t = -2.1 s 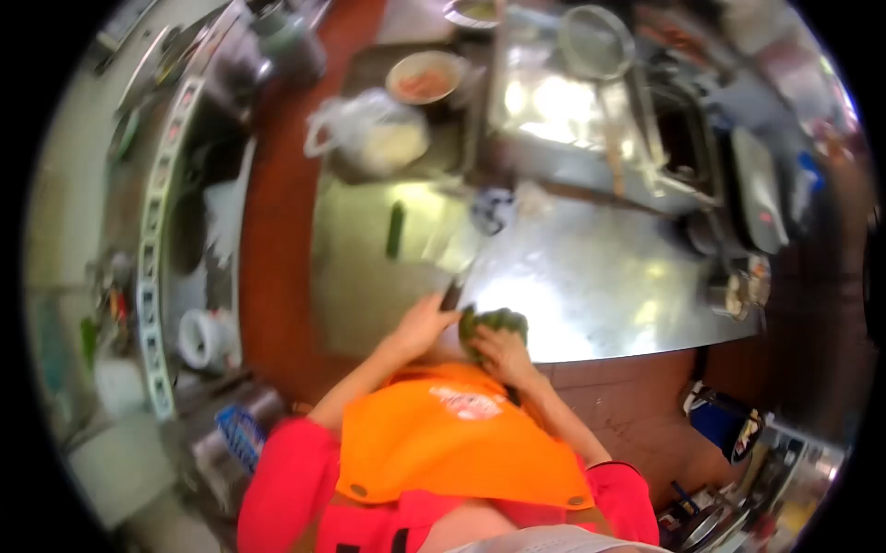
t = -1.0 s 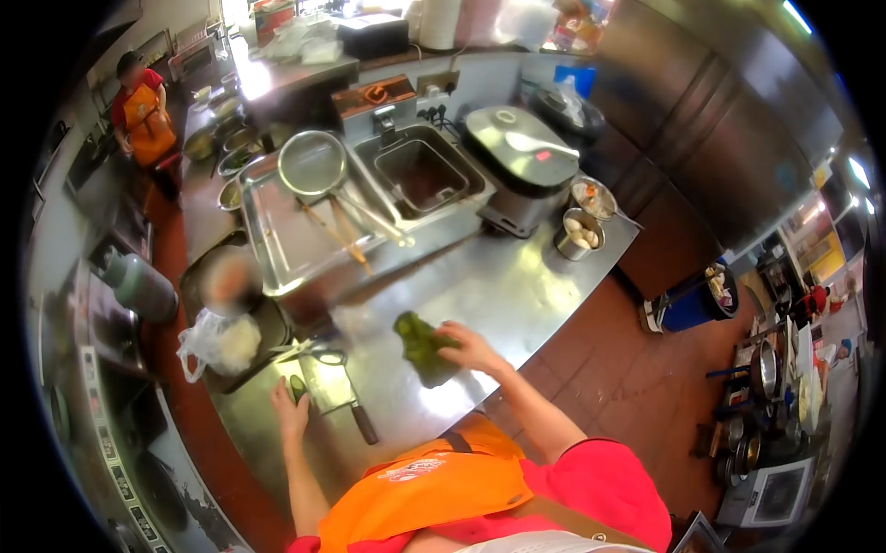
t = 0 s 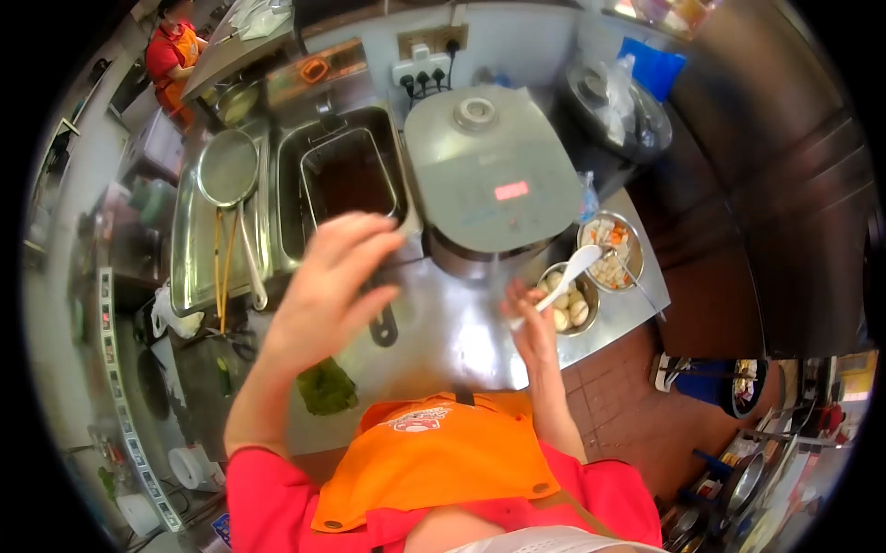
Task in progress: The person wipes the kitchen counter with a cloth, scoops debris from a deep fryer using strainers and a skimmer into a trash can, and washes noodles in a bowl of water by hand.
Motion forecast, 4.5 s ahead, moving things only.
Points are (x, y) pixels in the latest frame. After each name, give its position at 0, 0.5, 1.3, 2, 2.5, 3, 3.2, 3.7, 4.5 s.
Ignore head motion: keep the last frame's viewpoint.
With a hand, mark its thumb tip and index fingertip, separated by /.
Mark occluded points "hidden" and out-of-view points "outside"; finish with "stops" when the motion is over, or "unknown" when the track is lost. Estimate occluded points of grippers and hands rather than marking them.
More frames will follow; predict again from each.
white rice paddle: (565, 276) (595, 304) (609, 277) (544, 309) (407, 323) (398, 324) stops
grey rice cooker lid: (490, 169) (506, 114) (490, 162) (482, 164) stops
wire fryer basket with black handle: (346, 180) (346, 180) (346, 180) (346, 180) (346, 180) (340, 190) (329, 184) (309, 153) (327, 153)
left hand: (386, 292)/(394, 241) (484, 105)/(475, 86) (468, 264)/(487, 217) (441, 422)/(458, 403) (311, 479)/(311, 462) (323, 483)/(323, 469) (324, 480)/(322, 466) (323, 478)/(321, 463) (340, 418)/(331, 410)
right hand: (520, 304)/(529, 295) (559, 329)/(566, 320) (590, 302)/(576, 298) (527, 362)/(523, 357) (420, 356)/(426, 357) (371, 282)/(350, 294) (348, 287)/(328, 284) (270, 180)/(259, 193) (346, 198)/(342, 192)

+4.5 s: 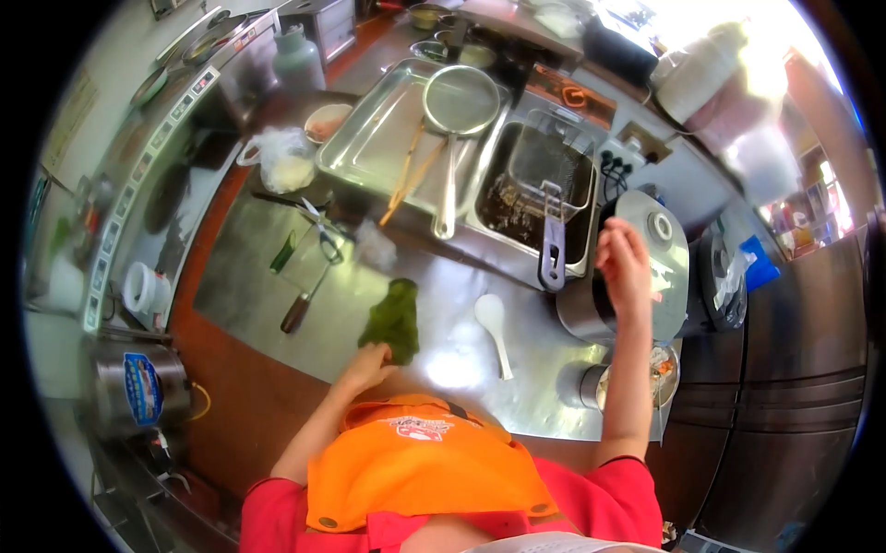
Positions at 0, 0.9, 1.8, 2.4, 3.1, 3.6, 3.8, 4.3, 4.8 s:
green cloth: (392, 321) (398, 314) (392, 313) (383, 310) (376, 300) stops
white rice paddle: (493, 328) (493, 328) (493, 328) hidden hidden (484, 326) (459, 321) (409, 311) (410, 322)
round metal mesh skimmer: (461, 100) (461, 100) (461, 100) (453, 96) (668, 138) (722, 281) (710, 253) (702, 240) (697, 242)
left hand: (394, 371)/(388, 358) (397, 354)/(388, 336) (364, 332)/(366, 329) (366, 335)/(379, 312) (446, 354)/(458, 337) (485, 349)/(487, 336) (460, 346)/(460, 335) (435, 322)/(436, 318) (566, 228)/(589, 254)
right hand: (611, 230)/(603, 221) (580, 94)/(581, 97) (459, 263)/(472, 238) (439, 198)/(441, 198) (551, 321)/(568, 272) (619, 406)/(633, 379) (612, 400)/(625, 370) (597, 371)/(618, 347) (597, 361)/(609, 340)

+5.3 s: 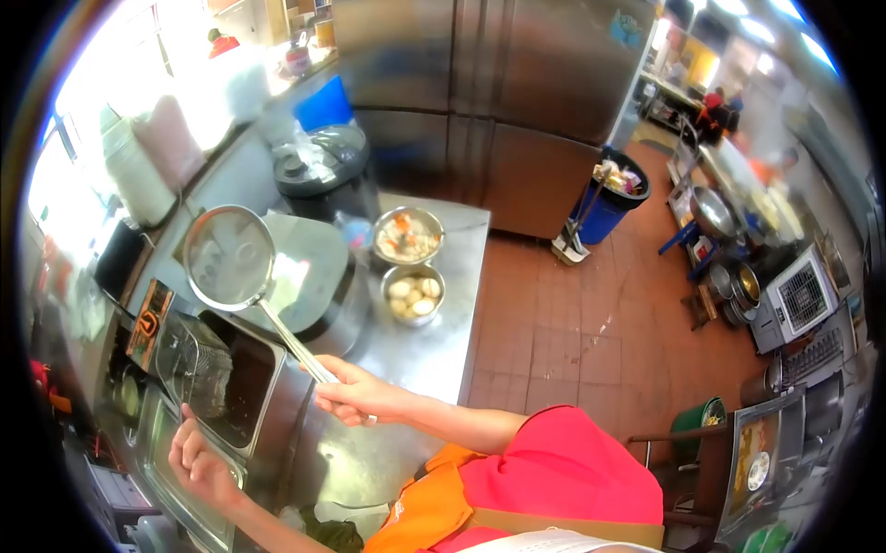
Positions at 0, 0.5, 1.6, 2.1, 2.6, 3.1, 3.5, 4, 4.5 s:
wire fryer basket with black handle: (192, 362) (159, 356) (143, 336) (152, 344) (152, 344) (147, 334) (151, 334) stops
round metal mesh skimmer: (228, 257) (189, 299) (198, 381) (213, 413) (203, 423) (185, 393) (184, 392) (205, 413) (206, 415)
left hand: (174, 440)/(184, 403) (210, 508)/(199, 462) (209, 518)/(197, 471) (205, 511)/(197, 465) (205, 508)/(195, 462) (202, 505)/(193, 456) (198, 503)/(191, 457) (201, 503)/(195, 455) (205, 502)/(198, 453)
right hand: (318, 389)/(302, 369) (322, 372)/(307, 353) (246, 338)/(239, 332) (259, 340)/(264, 344) (261, 367)/(265, 372) (245, 354)/(244, 356) (243, 360)/(243, 360) (260, 356)/(254, 358) (263, 343)/(259, 352)

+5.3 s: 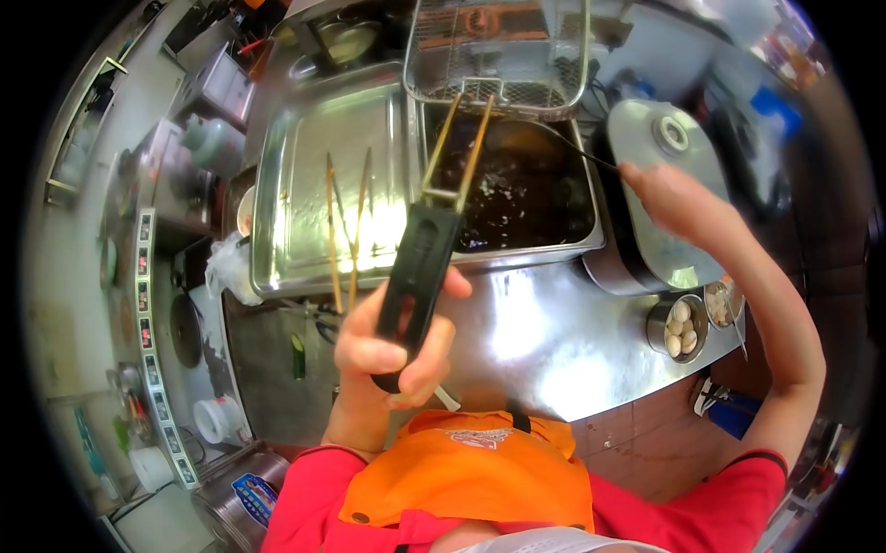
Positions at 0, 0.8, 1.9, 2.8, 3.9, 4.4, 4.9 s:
wire fryer basket with black handle: (497, 50) (478, 58) (465, 40) (504, 48) (474, 57) (460, 57) (481, 52)
round metal mesh skimmer: (523, 145) (487, 207) (480, 121) (490, 214) (524, 153) (491, 204) (493, 195)
left hand: (391, 355)/(463, 276) (380, 354)/(453, 273) (372, 344)/(448, 261) (380, 404)/(463, 318) (382, 354)/(454, 276) (373, 369)/(443, 288) (378, 387)/(451, 306)
right hand: (649, 192)/(634, 178) (618, 268)/(597, 260) (596, 172)/(580, 154) (621, 272)/(600, 255) (652, 197)/(635, 177) (623, 252)/(605, 242) (623, 270)/(606, 252)

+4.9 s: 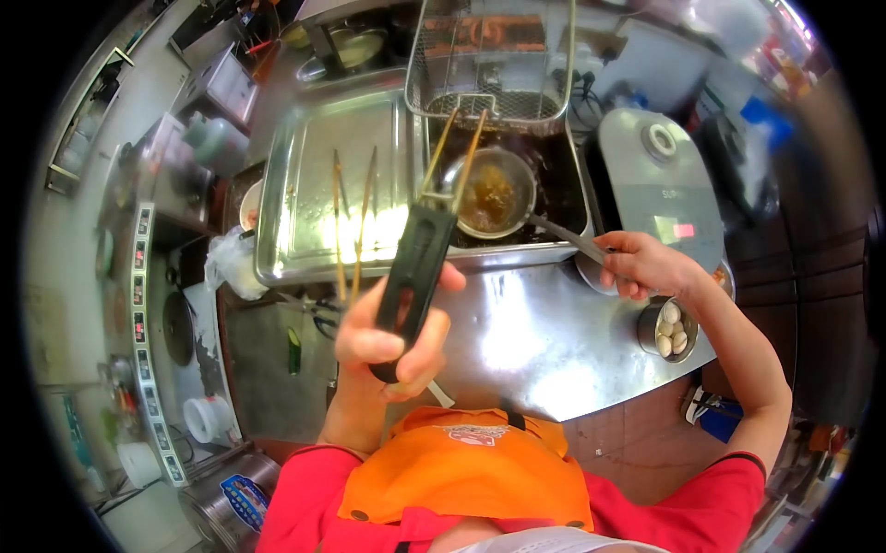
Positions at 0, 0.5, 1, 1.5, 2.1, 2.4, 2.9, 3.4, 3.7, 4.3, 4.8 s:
wire fryer basket with black handle: (490, 58) (482, 53) (487, 61) (486, 63) (479, 66) (483, 72) (484, 70) (473, 65) (476, 83) (483, 135) (499, 156)
round metal mesh skimmer: (491, 192) (529, 150) (493, 154) (480, 172) (516, 169) (524, 206) (486, 209) (502, 177) (507, 166) (509, 112) (532, 43)
left hand: (387, 348)/(457, 276) (369, 343)/(440, 272) (363, 325)/(432, 264) (369, 337)/(438, 270) (375, 340)/(447, 271) (372, 330)/(443, 262) (374, 332)/(444, 271) (394, 397)/(454, 323) (413, 431)/(469, 361) (422, 468)/(470, 415) (435, 466)/(473, 418)
right hand: (612, 263)/(596, 248) (627, 201)/(608, 182) (584, 187)/(563, 178) (584, 232)/(563, 216) (637, 220)/(615, 202) (645, 225)/(634, 217) (610, 254)/(593, 242) (605, 294)/(591, 268) (598, 292)/(585, 267) (620, 262)/(604, 228) (646, 181)/(631, 149)

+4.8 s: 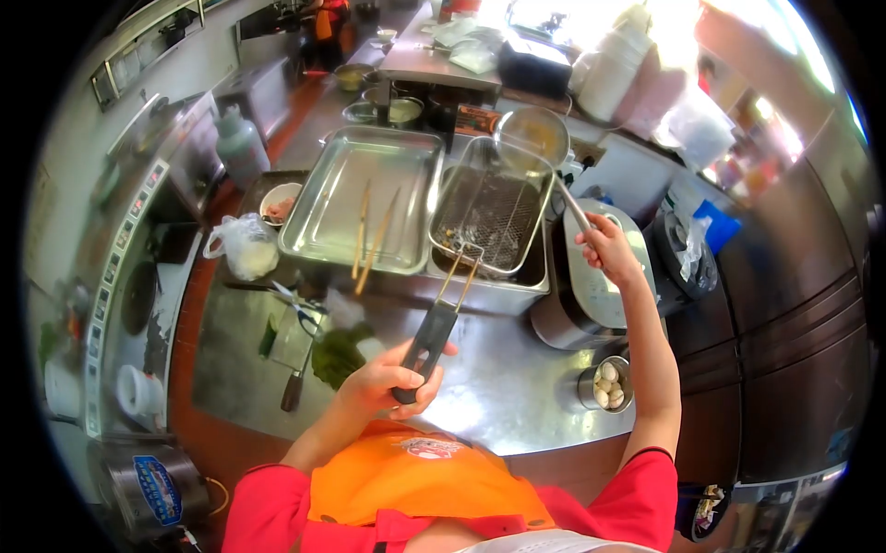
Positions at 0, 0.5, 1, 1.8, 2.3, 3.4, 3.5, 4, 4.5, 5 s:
wire fryer basket with black handle: (491, 210) (491, 216) (496, 208) (495, 187) (493, 202) stops
round metal mesh skimmer: (532, 141) (537, 102) (499, 194) stops
left hand: (417, 381)/(453, 350) (429, 355)/(463, 334) (469, 333)/(493, 311) (485, 275)/(507, 261) (503, 282)/(520, 273) (421, 376)/(432, 370) (429, 372)/(441, 365) (428, 406)/(443, 396) (456, 479)/(469, 472) (557, 533)/(557, 524)
right hand: (588, 233)/(582, 215) (596, 207)/(588, 189) (556, 292)/(545, 275) (605, 305)/(594, 287) (586, 357)/(571, 346) (498, 125)/(495, 120) (502, 125)/(496, 117) (651, 312)/(646, 293) (515, 512)/(510, 511) (526, 539)/(522, 541)

